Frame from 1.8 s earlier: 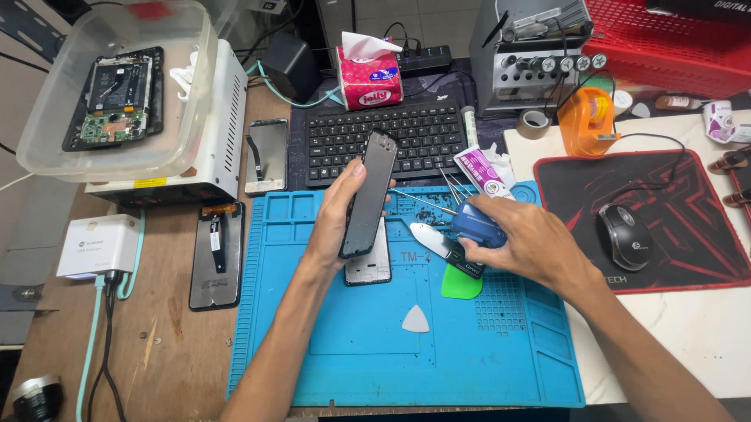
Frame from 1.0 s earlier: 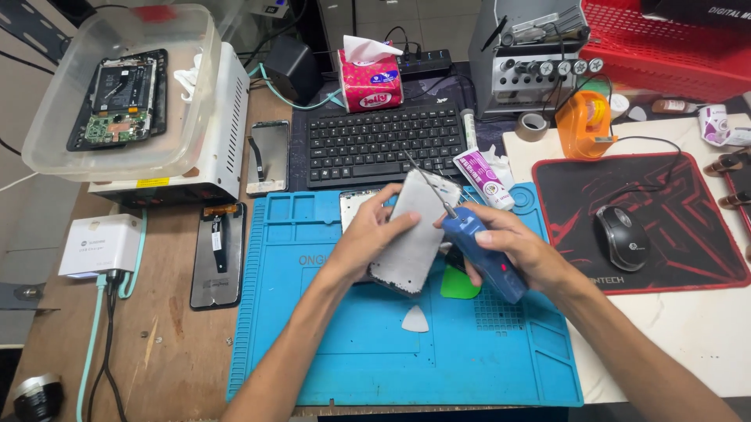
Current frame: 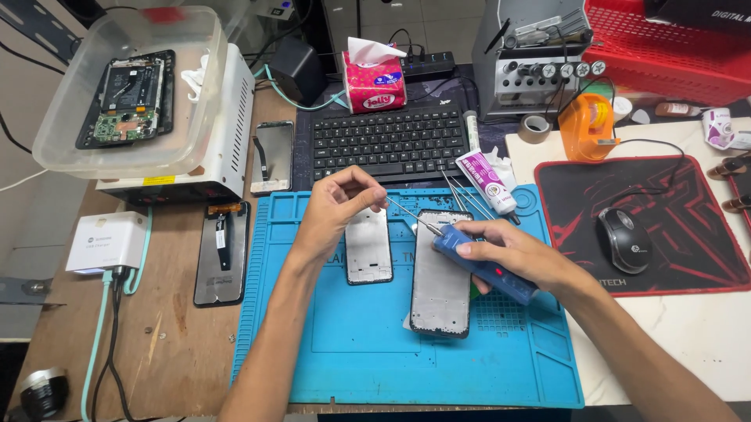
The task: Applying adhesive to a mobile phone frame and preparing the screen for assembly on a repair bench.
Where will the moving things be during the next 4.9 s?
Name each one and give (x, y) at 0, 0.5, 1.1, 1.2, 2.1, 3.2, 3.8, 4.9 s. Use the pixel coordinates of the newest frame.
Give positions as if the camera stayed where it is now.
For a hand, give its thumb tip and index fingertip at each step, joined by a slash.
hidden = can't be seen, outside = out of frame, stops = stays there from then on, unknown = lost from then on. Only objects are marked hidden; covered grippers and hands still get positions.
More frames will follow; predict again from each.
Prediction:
black phone frame with grey inner plate: (441, 274) (448, 278) (465, 275) (468, 274) (484, 279) (478, 273) (481, 276) (496, 279)
blue rotary glue remover tool: (481, 261) (487, 266) (498, 261) (502, 260) (520, 263) (514, 257) (515, 259) (529, 262)
left hand: (391, 190)/(386, 190) (388, 200)/(379, 211) (386, 212)/(376, 222) (387, 214)/(377, 224) (382, 233)/(369, 243) (403, 222)/(401, 214) (400, 227)/(393, 230) (406, 243)/(394, 244)
right hand: (460, 251)/(440, 251) (458, 261)/(440, 255) (468, 272)/(457, 256) (473, 270)/(461, 252) (497, 275)/(478, 257) (477, 267)/(469, 253) (483, 274)/(471, 256) (508, 282)/(482, 253)

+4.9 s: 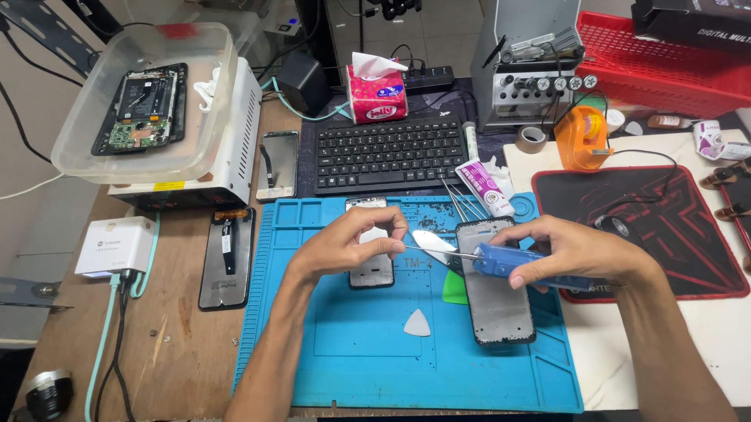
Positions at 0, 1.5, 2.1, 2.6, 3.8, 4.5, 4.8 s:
black phone frame with grey inner plate: (495, 282) (498, 265) (482, 266) (495, 264) (422, 216) (371, 180) (382, 183)
blue rotary glue remover tool: (527, 266) (535, 253) (519, 256) (532, 253) (497, 231) (489, 230) (489, 228)
left hand: (407, 246)/(396, 247) (415, 209)/(416, 207) (396, 207)/(401, 206) (392, 197)/(395, 200) (400, 189)/(448, 209) (352, 182)/(374, 154) (368, 191)/(384, 161)
right hand: (506, 285)/(482, 257) (508, 260)/(494, 252) (488, 261)/(487, 258) (510, 256)/(499, 252) (480, 229)/(471, 208) (470, 249)/(475, 211) (468, 247)/(475, 209)

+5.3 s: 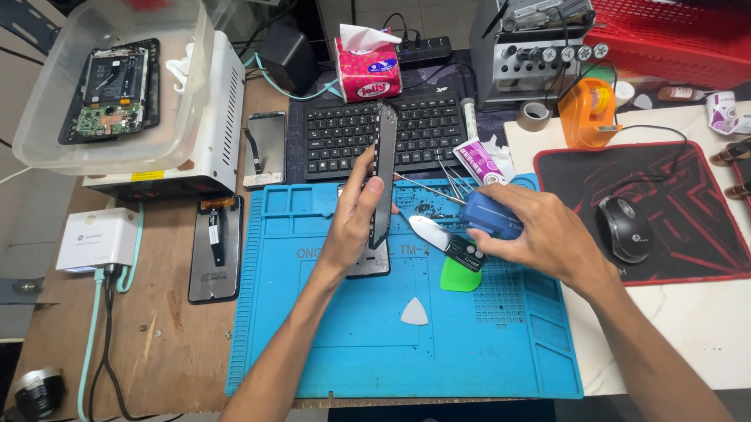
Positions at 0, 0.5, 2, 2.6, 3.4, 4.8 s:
black phone frame with grey inner plate: (383, 175) (385, 176) (395, 183) (395, 183) (399, 186) (408, 194)
left hand: (376, 183)/(386, 147) (382, 186)/(388, 147) (392, 189)/(400, 148) (397, 189)/(399, 147) (400, 190)/(404, 149) (427, 224)/(388, 156)
right hand: (466, 237)/(474, 196) (466, 239)/(473, 200) (473, 225)/(485, 186) (470, 231)/(483, 189) (473, 222)/(488, 183) (466, 230)/(481, 192)

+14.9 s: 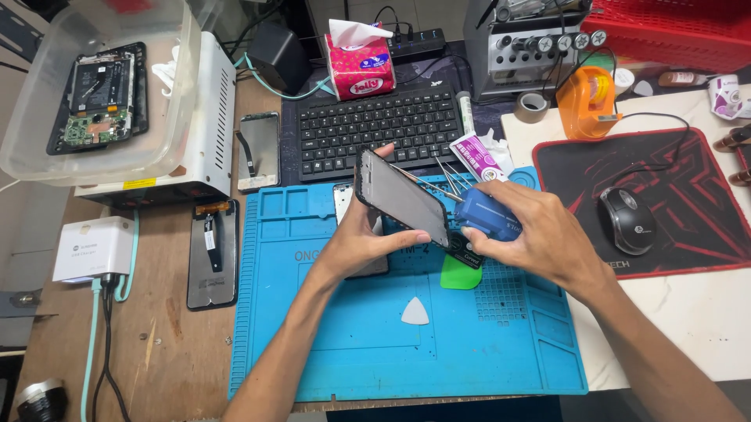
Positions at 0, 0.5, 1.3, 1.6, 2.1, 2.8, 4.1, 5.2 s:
black phone frame with grey inner plate: (402, 197) (398, 195) (389, 202) (367, 179) (364, 176) (360, 174) (344, 157) (353, 160)
blue rotary glue remover tool: (486, 215) (486, 217) (495, 209) (491, 213) (483, 223) (479, 233) (473, 239) (473, 236)
left hand: (431, 242)/(395, 147) (428, 239)/(390, 145) (393, 224)/(384, 145) (342, 176)/(388, 163) (357, 175)/(383, 165) (354, 173)/(375, 156) (319, 164)/(360, 149) (337, 175)/(359, 145)
right hand: (464, 232)/(472, 190) (461, 237)/(470, 193) (473, 227)/(479, 186) (470, 232)/(477, 188) (463, 244)/(467, 203) (459, 255)/(463, 214) stops

